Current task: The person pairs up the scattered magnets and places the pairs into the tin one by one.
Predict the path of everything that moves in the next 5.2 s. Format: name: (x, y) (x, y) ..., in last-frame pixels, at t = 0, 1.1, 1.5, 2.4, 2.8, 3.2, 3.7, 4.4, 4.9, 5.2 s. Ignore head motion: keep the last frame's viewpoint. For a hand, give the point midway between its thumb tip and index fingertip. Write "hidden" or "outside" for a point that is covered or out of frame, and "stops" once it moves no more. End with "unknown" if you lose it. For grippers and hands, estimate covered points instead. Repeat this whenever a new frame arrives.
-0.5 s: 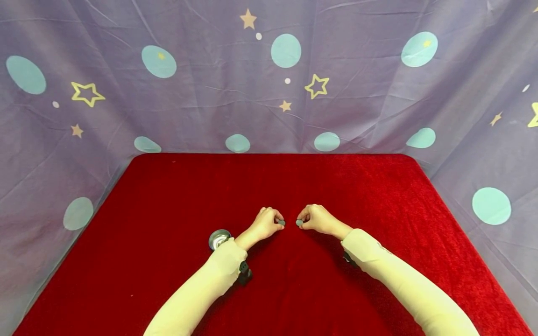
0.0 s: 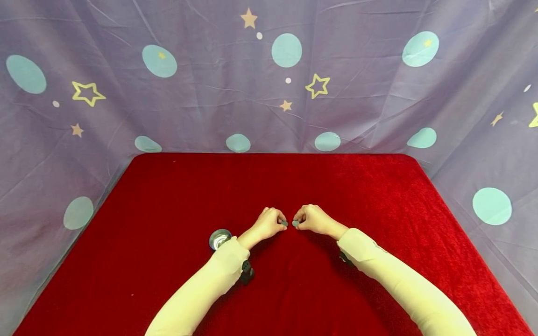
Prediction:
small gray disc magnet: (284, 223) (287, 226) (287, 225) (286, 225) (286, 225) (286, 226) (287, 227) (276, 229) (259, 229) (249, 232)
left hand: (280, 225) (276, 226) (263, 227) (220, 229) (215, 236) (214, 240) stops
right hand: (289, 225) (287, 224) (283, 224) (280, 226) (280, 227) (281, 227) (282, 228) (271, 230) (253, 231) (244, 233)

